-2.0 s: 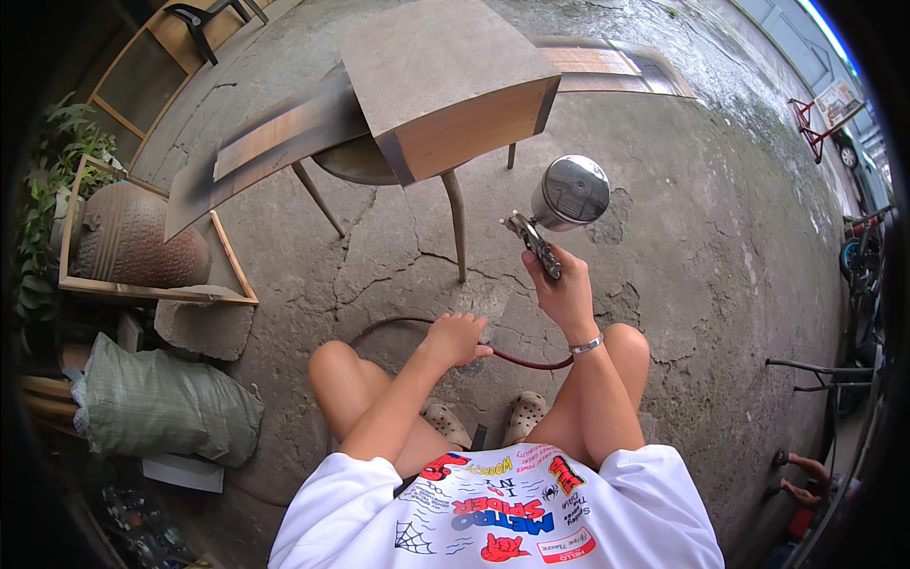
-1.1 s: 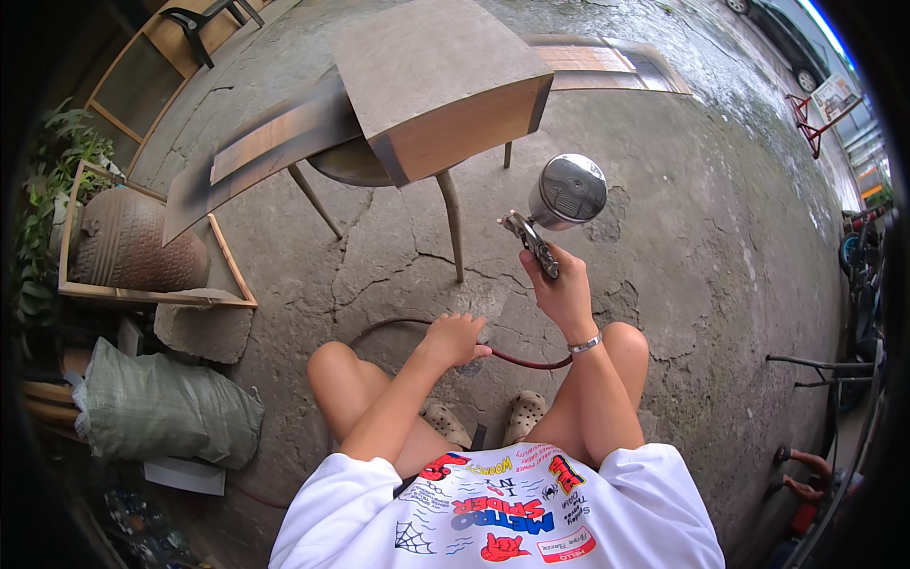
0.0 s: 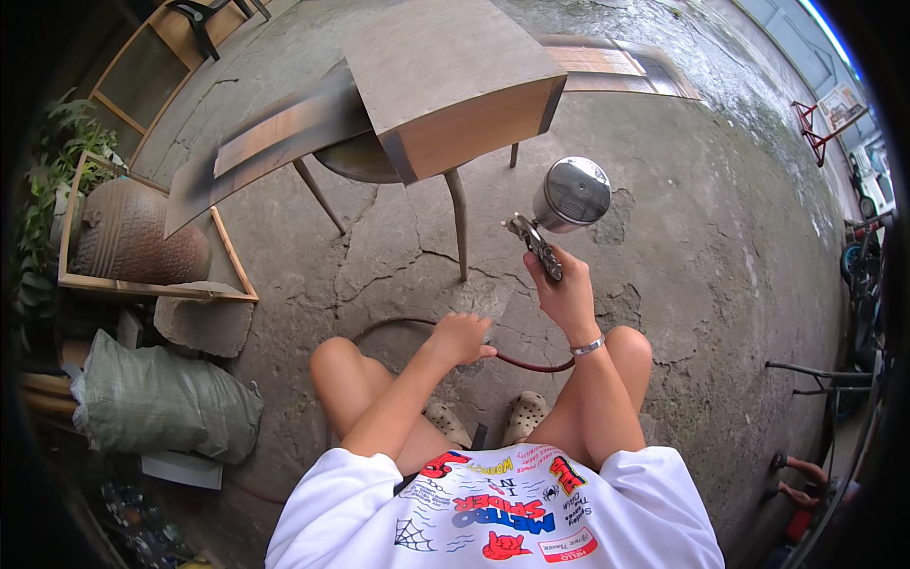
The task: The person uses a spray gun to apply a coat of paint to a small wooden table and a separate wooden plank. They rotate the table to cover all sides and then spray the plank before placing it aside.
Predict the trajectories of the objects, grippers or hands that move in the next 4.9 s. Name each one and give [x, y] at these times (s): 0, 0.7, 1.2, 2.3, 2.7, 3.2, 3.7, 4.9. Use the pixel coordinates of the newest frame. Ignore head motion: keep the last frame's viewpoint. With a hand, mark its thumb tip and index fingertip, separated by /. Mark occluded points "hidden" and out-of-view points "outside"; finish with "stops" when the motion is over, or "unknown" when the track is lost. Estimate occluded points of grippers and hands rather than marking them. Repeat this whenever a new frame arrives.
silver spray gun with paint cup: [547, 222] [669, 196] [552, 220] [644, 179] [616, 195] [500, 228] [596, 172] [513, 201]
dark red air hose: [500, 357] [491, 326] [485, 340] [489, 326] [491, 331] [489, 339] [489, 329] [487, 332]
right hand: [525, 255]/[537, 257] [633, 210]/[624, 223] [509, 261]/[524, 270] [604, 195]/[604, 206] [571, 226]/[570, 232] [461, 283]/[477, 277] [552, 206]/[558, 211] [472, 256]/[489, 256]

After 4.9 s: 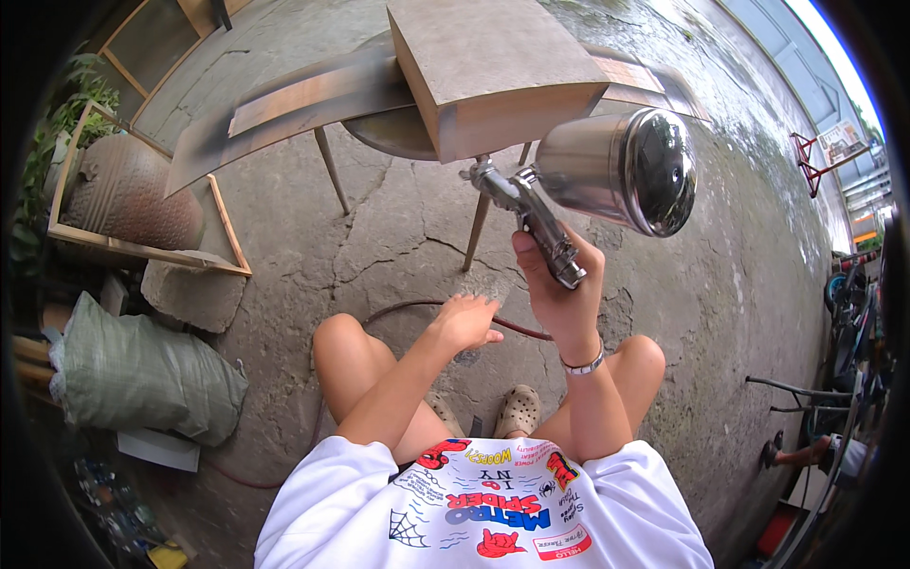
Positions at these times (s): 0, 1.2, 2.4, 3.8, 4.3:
silver spray gun with paint cup: [555, 193] [697, 168] [596, 147] [633, 143] [521, 161]
right hand: [511, 241]/[526, 243] [655, 178]/[645, 190] [543, 194]/[553, 197] [592, 173]/[589, 194] [470, 236]/[488, 229]

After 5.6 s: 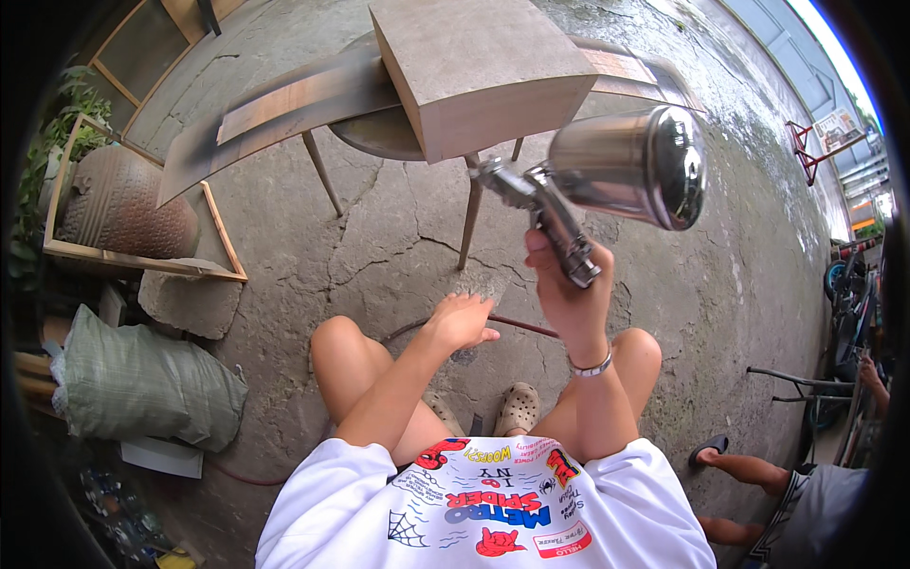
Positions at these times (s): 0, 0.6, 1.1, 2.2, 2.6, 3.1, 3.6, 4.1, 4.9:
silver spray gun with paint cup: [572, 191] [643, 166] [629, 188] [603, 178] [656, 179] [641, 194] [638, 193] stops
right hand: [524, 238]/[530, 236] [604, 190]/[602, 197] [586, 214]/[585, 218] [564, 205]/[574, 221] [623, 187]/[618, 196] [619, 201]/[602, 216] [618, 200]/[602, 225] stops

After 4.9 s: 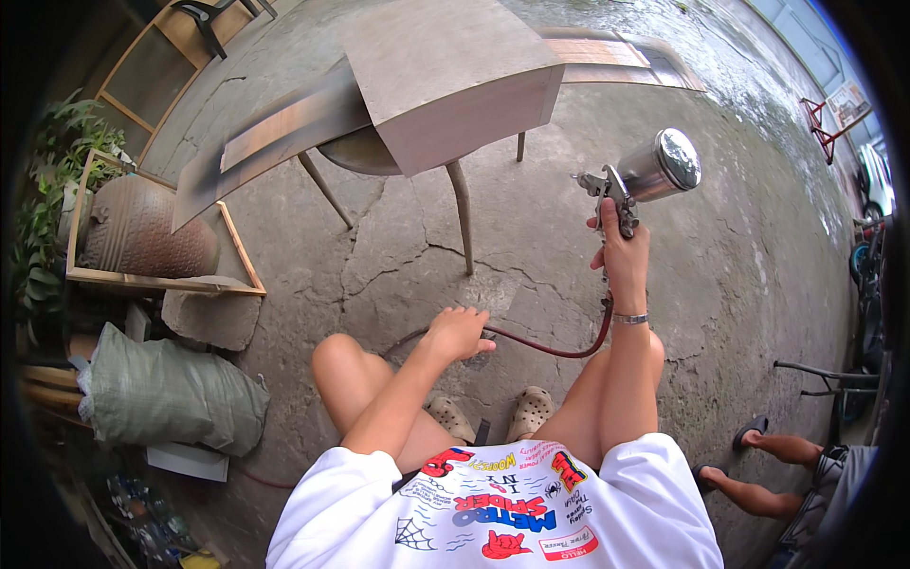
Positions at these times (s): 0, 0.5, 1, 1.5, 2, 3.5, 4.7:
silver spray gun with paint cup: [630, 184] [634, 185] [640, 187] [648, 189] [642, 188] [653, 198] [630, 191]
dark red air hose: [496, 330] [486, 328] [478, 331] [480, 334] [475, 332] [474, 334] [451, 337]
long paint-stained plywood plank: [340, 104] [340, 104] [340, 104] [346, 105] [331, 133] [302, 138] [158, 281]
left hand: [492, 347]/[482, 316] [446, 276]/[439, 262] [281, 189]/[294, 186] [268, 150]/[284, 151] [264, 200]/[279, 194] [257, 150]/[245, 175] [158, 322]/[172, 335]
right hand: [606, 198]/[595, 221] [610, 198]/[599, 220] [619, 198]/[606, 221] [625, 200]/[612, 222] [623, 201]/[611, 225] [631, 210]/[614, 237] [615, 198]/[608, 218]

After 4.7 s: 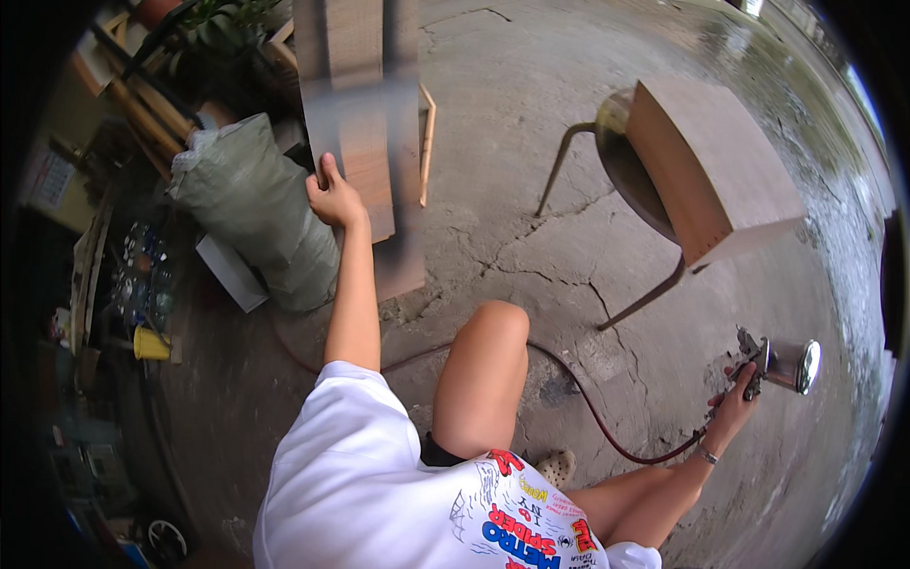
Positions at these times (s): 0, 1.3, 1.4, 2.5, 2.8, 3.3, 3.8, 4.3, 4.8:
silver spray gun with paint cup: [764, 364] [753, 349] [758, 349] [772, 371] [779, 388] [781, 386] [785, 405] [781, 384] [777, 367]
dark red air hose: [563, 367] [552, 367] [557, 370] [608, 385] [618, 392] [615, 394] [619, 404] [619, 391] [619, 390]
long paint-stained plywood plank: [363, 121] [253, 165] [267, 153] stops
wooden box: [707, 168] [707, 168] [707, 168] [683, 171] [687, 153] [700, 149] [717, 171] [723, 193] [723, 193]
round metal stool: [630, 178] [630, 178] [630, 178] [621, 200] [636, 190] [649, 184] [668, 204] [681, 247] [681, 247]
left hand: [332, 152]/[332, 172] [302, 229]/[288, 239] [306, 229]/[292, 237] [577, 136]/[599, 132] [590, 127]/[605, 129] [597, 121]/[611, 125] [619, 165]/[625, 166] [607, 239]/[593, 229] [635, 220]/[624, 183]
right hand: [754, 361]/[734, 371] [745, 371]/[729, 376] [743, 367]/[726, 373] [753, 370]/[730, 380] [765, 383]/[739, 391] [763, 383]/[739, 390] [770, 401]/[746, 404] [764, 372]/[747, 381] [760, 355]/[746, 358]

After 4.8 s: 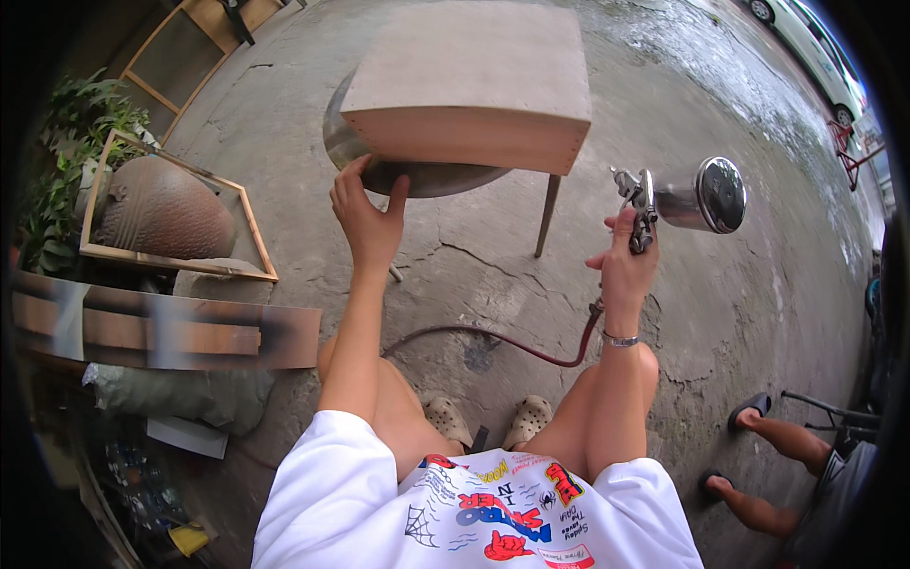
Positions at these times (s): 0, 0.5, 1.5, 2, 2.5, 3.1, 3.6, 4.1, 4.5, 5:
silver spray gun with paint cup: [660, 201] [649, 191] [648, 181] [652, 178] [626, 159] [664, 172] [689, 221] [711, 226] [738, 180] [760, 229]
dark red air hose: [495, 336] [490, 339] [480, 336] [486, 328] [490, 322] [500, 327] [502, 345] [502, 366] [534, 350] [476, 356]
wooden box: [471, 85] [474, 84] [479, 87] [471, 94] [446, 97] [462, 107] stops
left hand: [403, 178]/[367, 155] [404, 167]/[372, 148] [397, 157]/[379, 156] [395, 176]/[380, 179] [375, 186]/[359, 188] [418, 221]/[390, 215] [493, 330]/[492, 327] [577, 322]/[570, 318] [629, 390]/[632, 375] [552, 392]/[540, 386]
right hand: [625, 205]/[618, 215] [607, 190]/[602, 180] [603, 177]/[593, 166] [609, 176]/[589, 164] [581, 162]/[576, 146] [627, 180]/[618, 181] [653, 229]/[640, 234] [673, 243]/[661, 239] [699, 194]/[679, 192] [724, 231]/[705, 239]

